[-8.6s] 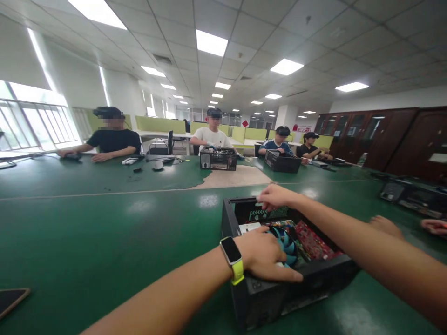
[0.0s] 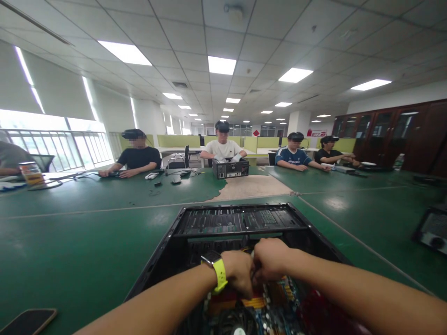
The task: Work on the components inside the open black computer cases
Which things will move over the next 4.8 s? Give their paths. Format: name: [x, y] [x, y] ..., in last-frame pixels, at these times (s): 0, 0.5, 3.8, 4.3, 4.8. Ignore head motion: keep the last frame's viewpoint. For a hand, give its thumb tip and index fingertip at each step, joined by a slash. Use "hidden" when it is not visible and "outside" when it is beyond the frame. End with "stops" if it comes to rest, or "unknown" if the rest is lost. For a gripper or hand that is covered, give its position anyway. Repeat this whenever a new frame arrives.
black mesh-front computer case with dark motherboard: [432, 231] [432, 231] [287, 303] [240, 167] [240, 167]
left hand: [251, 297]/[247, 286] [247, 254]/[240, 237] outside unknown
right hand: [260, 282]/[260, 267] [236, 265]/[231, 262] outside outside [269, 282]/[268, 277]

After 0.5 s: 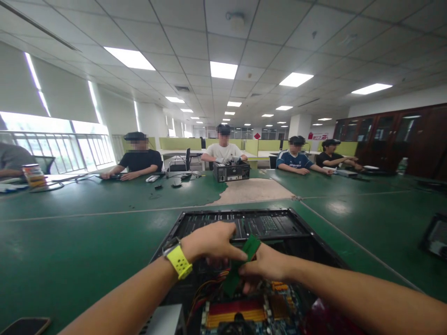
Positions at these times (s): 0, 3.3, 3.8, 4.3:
black mesh-front computer case with dark motherboard: [436, 236] [291, 317] [241, 171] [241, 171]
left hand: [249, 263]/[242, 244] outside unknown
right hand: [237, 275]/[233, 270] outside outside [271, 293]/[270, 287]

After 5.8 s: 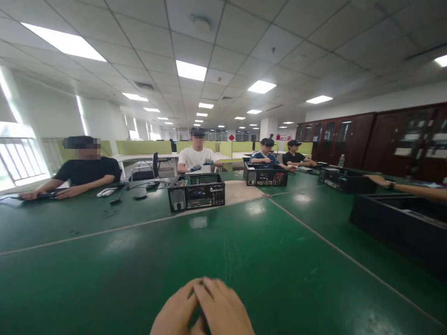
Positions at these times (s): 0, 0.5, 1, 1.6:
black mesh-front computer case with red card: [402, 228] [328, 226] [291, 264] [241, 321]
right hand: [203, 313]/[195, 286] [320, 215]/[328, 207] [249, 228]/[257, 236] [234, 301]/[226, 295]

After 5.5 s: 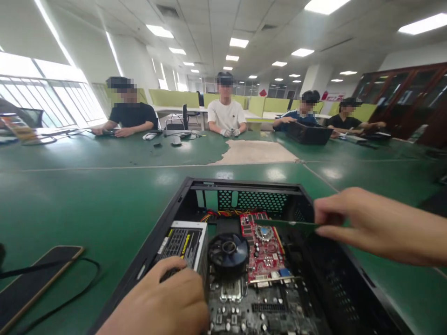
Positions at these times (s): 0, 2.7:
right hand: [320, 231]/[326, 232] [273, 198]/[263, 178]

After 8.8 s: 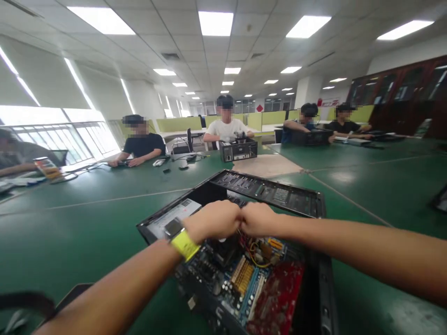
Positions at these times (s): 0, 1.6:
black computer case with blue motherboard: [244, 247] [237, 240]
right hand: [237, 223]/[244, 221] [318, 307]/[303, 290]

